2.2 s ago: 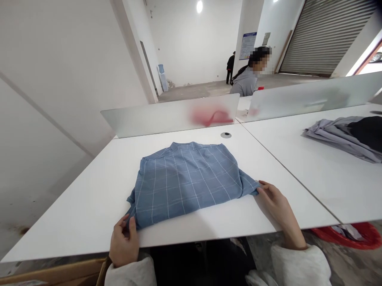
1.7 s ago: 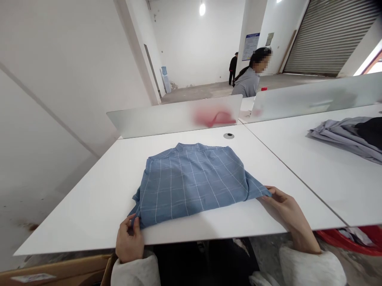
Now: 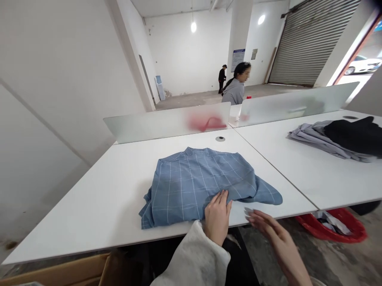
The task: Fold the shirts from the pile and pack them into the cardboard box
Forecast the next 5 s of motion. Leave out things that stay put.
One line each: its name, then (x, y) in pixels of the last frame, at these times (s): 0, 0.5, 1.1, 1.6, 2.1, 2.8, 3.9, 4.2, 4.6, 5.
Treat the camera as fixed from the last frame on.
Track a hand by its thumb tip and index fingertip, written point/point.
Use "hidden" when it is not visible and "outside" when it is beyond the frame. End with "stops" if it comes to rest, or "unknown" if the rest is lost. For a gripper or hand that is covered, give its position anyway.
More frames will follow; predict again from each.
blue checked shirt: (202, 184) (216, 201) (174, 197) (172, 198) (171, 194) (171, 198) (177, 198) (176, 193) (174, 194) (175, 197)
left hand: (232, 202)/(229, 191) (216, 205)/(223, 195) (132, 211)/(152, 203) (137, 213)/(132, 207) (177, 224)/(180, 217) (197, 233)/(200, 216) (161, 177)/(161, 181) (184, 204)/(181, 190) (184, 223)/(180, 203) (160, 226)/(154, 210)

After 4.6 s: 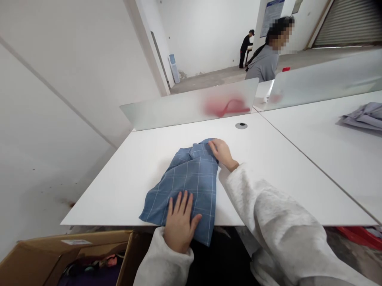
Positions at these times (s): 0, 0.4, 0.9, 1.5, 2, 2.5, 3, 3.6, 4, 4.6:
blue checked shirt: (187, 184) (188, 187) (186, 185) (195, 184) (202, 191) (162, 220) outside outside outside outside
left hand: (197, 214)/(193, 194) (174, 214)/(167, 198) (206, 224)/(207, 219) (177, 167)/(170, 167) (182, 174)/(177, 178) (136, 231)/(129, 220) unknown
right hand: (208, 144)/(206, 146) (197, 160)/(196, 149) (200, 160)/(197, 153) (212, 162)/(218, 164) (215, 167)/(225, 173) (191, 196)/(182, 184) outside outside outside outside

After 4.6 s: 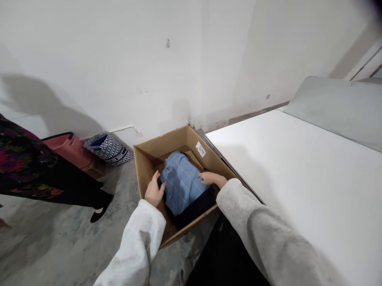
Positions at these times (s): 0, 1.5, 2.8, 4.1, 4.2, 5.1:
left hand: (163, 182)/(158, 171) outside outside unknown

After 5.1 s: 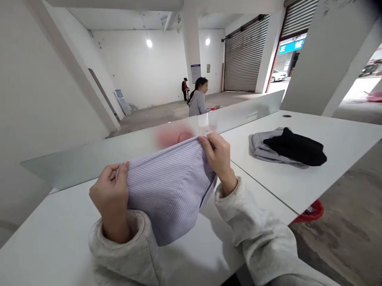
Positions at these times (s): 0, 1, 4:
lavender striped shirt: (167, 187) (154, 218) (149, 249)
left hand: (127, 164)/(125, 167) (157, 200)/(157, 211) (97, 232)/(93, 242)
right hand: (200, 137)/(204, 148) (206, 171)/(197, 163) (180, 189)/(186, 187)

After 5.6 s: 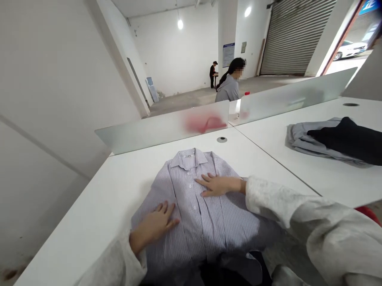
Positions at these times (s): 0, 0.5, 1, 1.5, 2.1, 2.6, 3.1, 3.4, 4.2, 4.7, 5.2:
lavender striped shirt: (197, 208) (191, 197) (191, 195) (189, 196) (190, 196) (188, 198) (188, 198) (188, 196) (193, 196) (198, 202) (204, 198)
left hand: (178, 219)/(174, 204) (174, 189)/(169, 177) (172, 171)/(169, 164) (176, 227)/(175, 208) (153, 239)/(153, 229) (118, 279)/(111, 264) (195, 219)/(193, 205) (196, 220)/(193, 204) (198, 230)/(196, 212) (156, 273)/(159, 246) (147, 273)/(148, 254)
right hand: (201, 196)/(195, 179) (191, 175)/(189, 164) (190, 163)/(189, 154) (190, 162)/(190, 155) (190, 162)/(190, 155) (198, 156)/(198, 155) (215, 212)/(203, 207) (221, 241)/(212, 233) (293, 239)/(287, 240) (302, 237)/(306, 249) (299, 237)/(299, 233)

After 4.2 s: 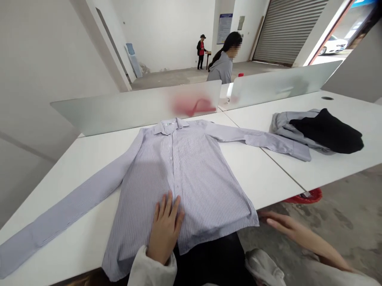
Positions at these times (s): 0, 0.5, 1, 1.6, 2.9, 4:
lavender striped shirt: (177, 181) (183, 187) (189, 183) (183, 178) (187, 179) (188, 179)
left hand: (181, 214)/(179, 196) (136, 257)/(139, 232) (126, 259)/(128, 240) (164, 149)/(168, 150) (177, 135)/(176, 139) (171, 140)/(172, 136)
right hand: (266, 217)/(261, 217) (275, 214)/(275, 224) (270, 213)/(270, 210) (190, 219)/(190, 197) (198, 213)/(188, 197) (200, 212)/(188, 197)

